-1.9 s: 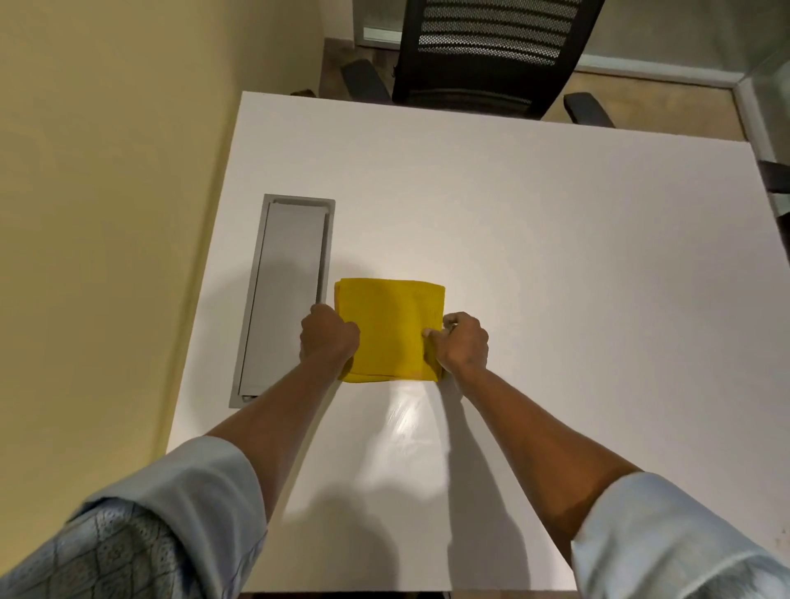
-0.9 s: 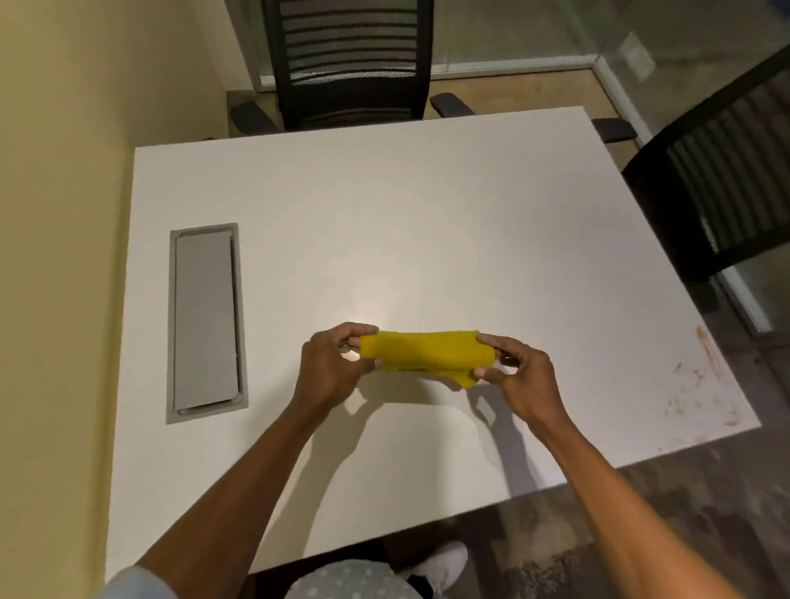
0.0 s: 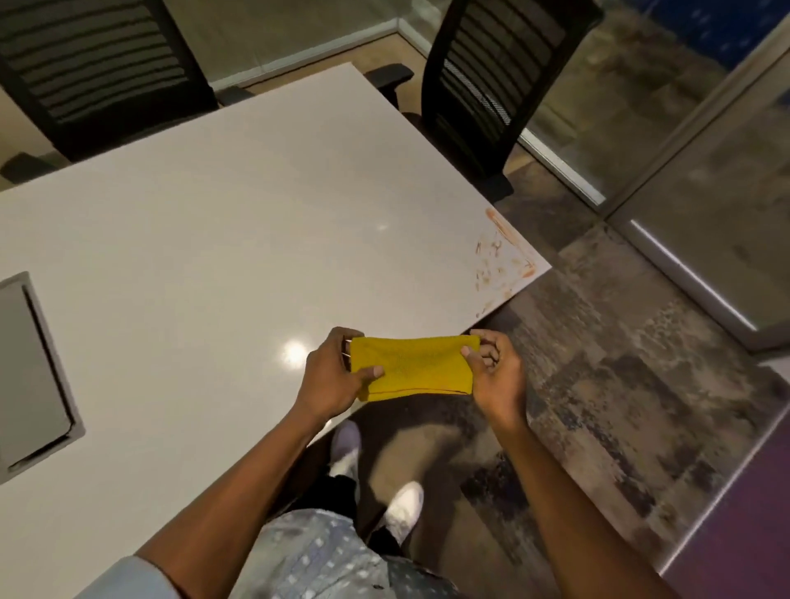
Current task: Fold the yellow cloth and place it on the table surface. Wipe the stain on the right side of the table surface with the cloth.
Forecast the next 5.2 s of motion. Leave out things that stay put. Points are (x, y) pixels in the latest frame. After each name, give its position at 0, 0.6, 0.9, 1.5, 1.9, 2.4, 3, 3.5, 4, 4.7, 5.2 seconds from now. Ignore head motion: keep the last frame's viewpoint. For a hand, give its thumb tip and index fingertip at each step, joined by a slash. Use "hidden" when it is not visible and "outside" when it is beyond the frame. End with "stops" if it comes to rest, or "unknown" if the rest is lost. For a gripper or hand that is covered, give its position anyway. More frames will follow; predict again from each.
yellow cloth: (416, 367) (425, 324) (423, 317) (448, 311) (463, 305) (471, 303) (468, 309) (465, 307) (464, 302) (466, 281) (456, 265)
left hand: (380, 368)/(362, 342) (403, 344)/(384, 350) (386, 336)/(371, 326) (405, 312)/(406, 277) (414, 310)/(405, 278) (414, 309)/(407, 277) (426, 306)/(416, 268) (426, 304)/(413, 269) stops
right hand: (465, 350)/(474, 336) (452, 289)/(460, 284) (421, 321)/(446, 300) (426, 329)/(447, 296) (441, 310)/(466, 292) (448, 308)/(475, 291) (449, 315)/(470, 296) (448, 317)/(462, 292) (443, 311)/(460, 287) (451, 294)/(460, 266) (448, 279)/(449, 252)

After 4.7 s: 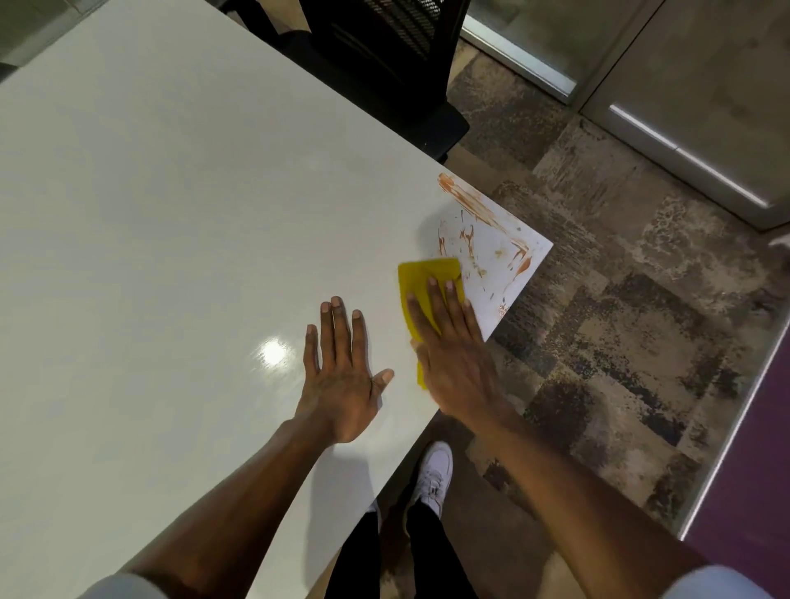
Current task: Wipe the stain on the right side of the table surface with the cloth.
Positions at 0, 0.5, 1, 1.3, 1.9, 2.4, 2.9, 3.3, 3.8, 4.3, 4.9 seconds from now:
yellow cloth: (434, 316) (414, 293) (408, 241) (407, 300) (423, 318) (423, 313) (405, 212) (393, 193) (417, 221) (429, 232) (443, 281)
right hand: (418, 339)/(420, 292) (408, 317)/(397, 274) (396, 265)/(393, 221) (391, 330)/(393, 279) (415, 345)/(408, 299) (415, 341)/(404, 297) (396, 234)/(389, 191) (385, 220)/(380, 173) (399, 240)/(407, 201) (409, 254)/(419, 213) (425, 300)/(432, 259)

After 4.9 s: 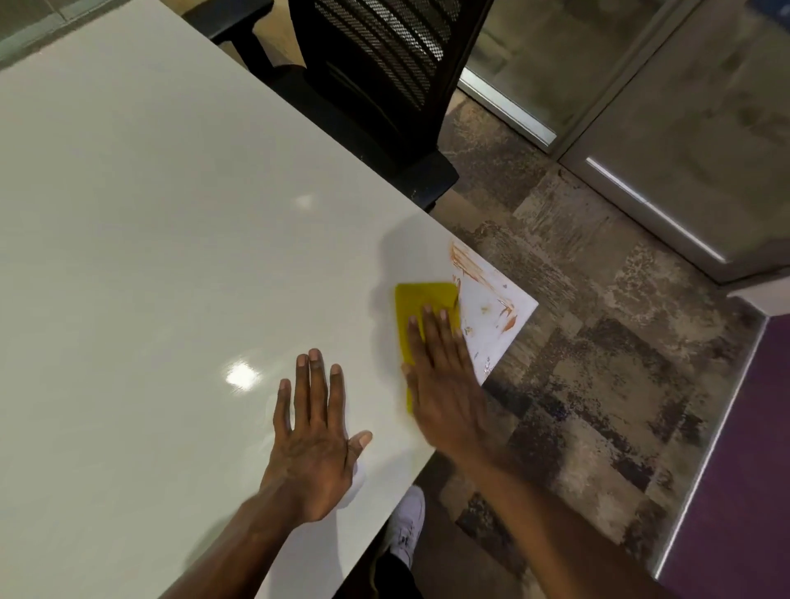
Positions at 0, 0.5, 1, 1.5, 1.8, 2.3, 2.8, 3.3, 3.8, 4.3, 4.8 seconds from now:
yellow cloth: (431, 341) (442, 367) (461, 377) (477, 372) (461, 404) (451, 397) (451, 382) (443, 376) (431, 367) (446, 358) (472, 364)
left hand: (361, 425)/(331, 369) (363, 430)/(331, 370) (408, 419)/(346, 337) (426, 417)/(365, 332) (425, 419)/(366, 334) (425, 419)/(364, 333) (425, 418)/(363, 331) (424, 417)/(367, 333) (422, 412)/(362, 332) (424, 411)/(364, 331) (455, 403)/(395, 313)
right hand: (411, 360)/(420, 317) (420, 389)/(432, 343) (438, 396)/(457, 352) (454, 393)/(475, 350) (442, 427)/(451, 381) (436, 428)/(442, 377) (446, 417)/(442, 365) (442, 418)/(430, 364) (435, 403)/(413, 351) (442, 393)/(431, 344) (474, 406)/(458, 351)

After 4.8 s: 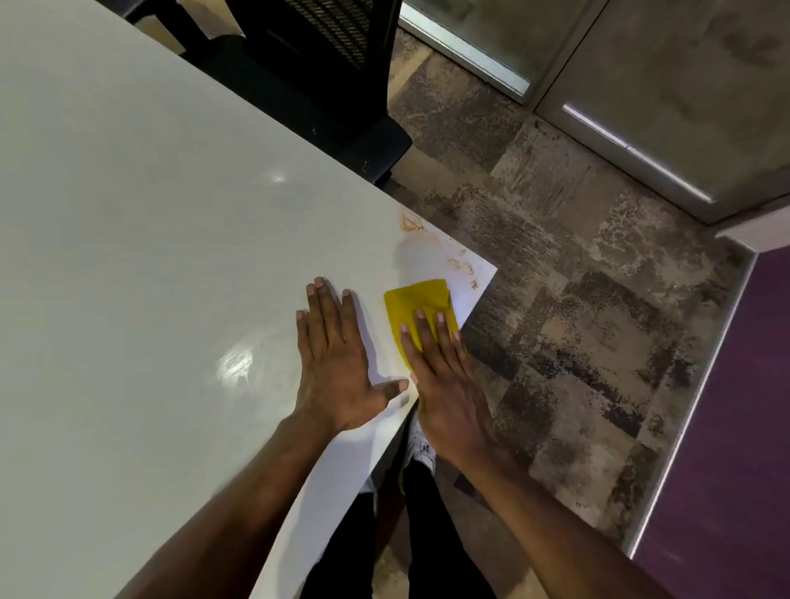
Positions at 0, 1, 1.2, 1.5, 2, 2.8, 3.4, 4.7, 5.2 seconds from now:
yellow cloth: (427, 337) (432, 338) (458, 289) (438, 319) (429, 317) (400, 221) (386, 224) (401, 238) (404, 235)
right hand: (432, 378)/(412, 325) (428, 377)/(417, 320) (457, 325)/(450, 267) (432, 360)/(425, 304) (449, 359)/(410, 311) (396, 251)/(377, 198) (375, 257)/(362, 203) (395, 276)/(382, 217) (402, 270)/(385, 215)

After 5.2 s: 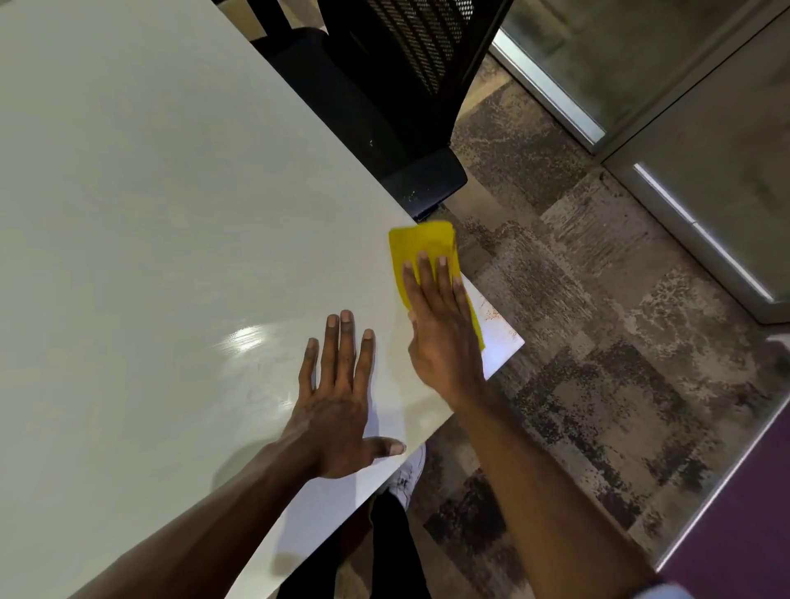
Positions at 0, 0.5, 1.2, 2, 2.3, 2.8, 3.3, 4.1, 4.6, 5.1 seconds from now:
yellow cloth: (433, 285) (452, 375) (451, 371) (469, 370) (469, 305) (473, 372) (476, 349) (477, 377) (501, 345) (491, 322)
left hand: (408, 443)/(367, 336) (410, 437)/(363, 328) (409, 442)/(364, 332) (423, 437)/(366, 330) (443, 417)/(385, 318) (444, 421)/(389, 313) (443, 426)/(386, 313) stops
right hand: (422, 320)/(418, 260) (442, 419)/(438, 357) (427, 400)/(438, 352) (446, 403)/(460, 356) (449, 328)/(459, 281) (450, 406)/(469, 355) (444, 384)/(472, 332) (440, 427)/(478, 362) (467, 393)/(502, 333) (475, 357)/(492, 296)

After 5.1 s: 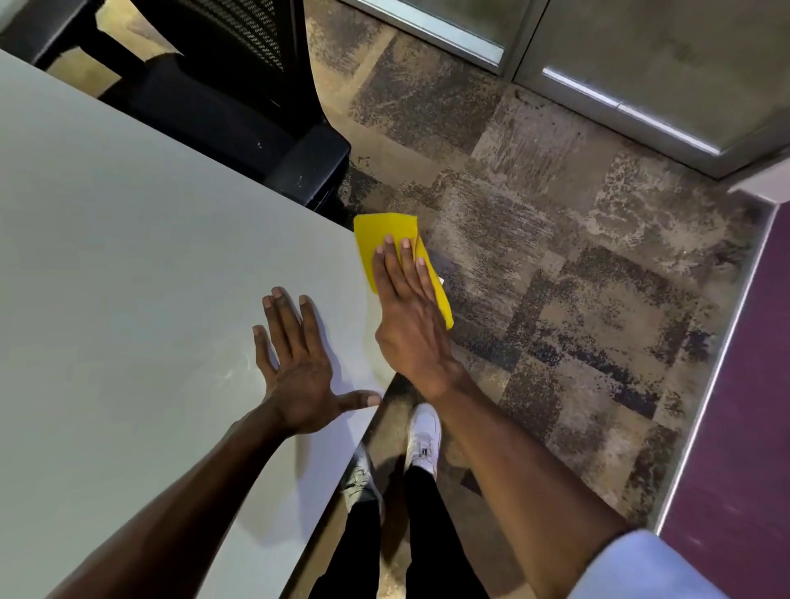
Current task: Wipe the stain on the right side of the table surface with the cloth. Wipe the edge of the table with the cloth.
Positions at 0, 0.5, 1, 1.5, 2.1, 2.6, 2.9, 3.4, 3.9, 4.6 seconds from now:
yellow cloth: (399, 272) (376, 339) (361, 358) (376, 275) (294, 226) (393, 294) (389, 354) (414, 478) (468, 582) (492, 554)
left hand: (385, 388)/(301, 302) (349, 437)/(285, 313) (334, 446)/(268, 322) (334, 448)/(268, 318) (335, 444)/(269, 317) (334, 441)/(268, 318) (333, 442)/(262, 316) (338, 446)/(279, 335) (465, 540)/(459, 503) (430, 485)/(421, 433)
right hand: (396, 311)/(389, 247) (380, 400)/(361, 330) (358, 419)/(345, 349) (364, 305)/(362, 249) (289, 263)/(273, 206) (382, 341)/(382, 271) (380, 403)/(380, 333) (416, 495)/(433, 438) outside/(492, 533) (510, 562)/(511, 534)

